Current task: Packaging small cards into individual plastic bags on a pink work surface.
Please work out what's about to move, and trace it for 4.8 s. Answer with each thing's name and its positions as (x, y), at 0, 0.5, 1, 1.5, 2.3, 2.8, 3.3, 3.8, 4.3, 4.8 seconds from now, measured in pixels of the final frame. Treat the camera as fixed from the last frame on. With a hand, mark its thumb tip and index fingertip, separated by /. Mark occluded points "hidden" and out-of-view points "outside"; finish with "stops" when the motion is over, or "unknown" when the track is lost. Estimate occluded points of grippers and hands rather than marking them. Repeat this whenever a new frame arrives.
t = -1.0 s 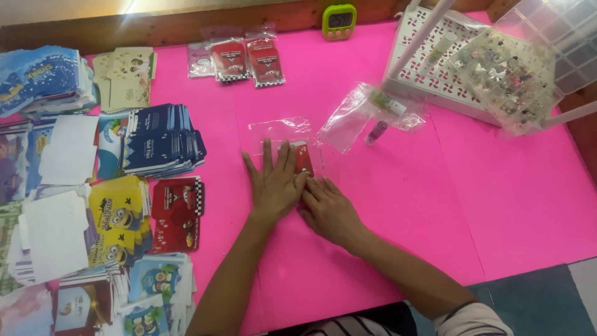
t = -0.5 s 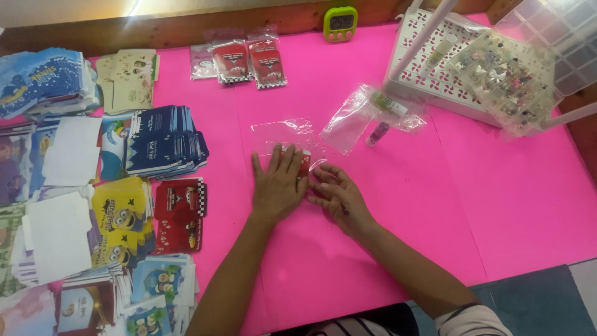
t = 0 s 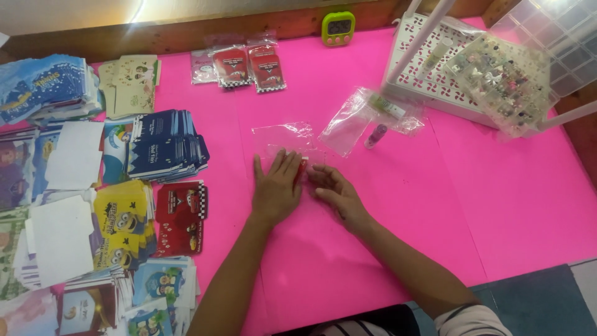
red Cars card with checkered edge: (298, 171) (282, 157) (273, 155) (286, 167) (282, 170) (303, 184) (298, 170) (284, 165) (291, 168) (295, 175)
small clear plastic bag: (312, 170) (308, 172) (309, 174) (318, 174) (314, 182) (311, 201) (310, 200) (320, 210) (316, 208) (321, 208)
left hand: (300, 182)/(302, 157) (272, 166)/(276, 147) (266, 167)/(277, 158) (287, 171)/(289, 172) (262, 167)/(284, 172) (304, 185)/(303, 183) (295, 173)/(301, 169) (282, 168)/(269, 145) (287, 170)/(272, 155) (292, 179)/(285, 158)
right hand: (317, 190)/(314, 166) (315, 188)/(320, 183) (326, 179)/(323, 175) (318, 189)/(333, 155) (330, 175)/(329, 175) (319, 184)/(322, 178) (317, 187)/(318, 180) (314, 199)/(313, 188) (311, 198)/(311, 188) (313, 188)/(312, 184)

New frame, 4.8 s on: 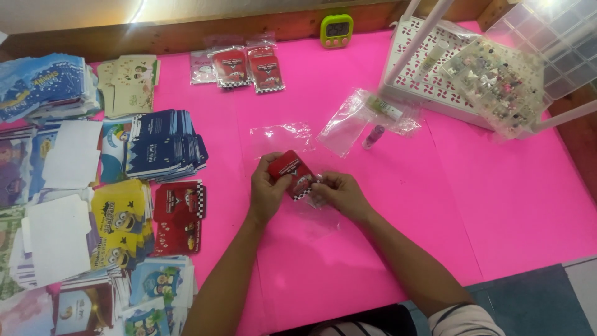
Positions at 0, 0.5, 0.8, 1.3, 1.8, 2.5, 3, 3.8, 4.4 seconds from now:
red Cars card with checkered edge: (293, 175) (300, 181) (305, 177) (305, 178) (313, 190) (320, 200) stops
left hand: (290, 178)/(283, 157) (293, 178)/(292, 160) (289, 170)/(290, 157) (288, 171)/(289, 160) (297, 174)/(301, 171) (315, 183)/(309, 169) (313, 190)/(313, 177) (312, 191)/(313, 182) (310, 185)/(308, 178)
right hand: (311, 187)/(310, 184) (308, 185)/(309, 176) (311, 177)/(313, 170) (310, 183)/(310, 166) (314, 186)/(312, 165) (325, 172)/(325, 168) (324, 172)/(325, 170) (323, 173)/(323, 173) (322, 172)/(319, 166)

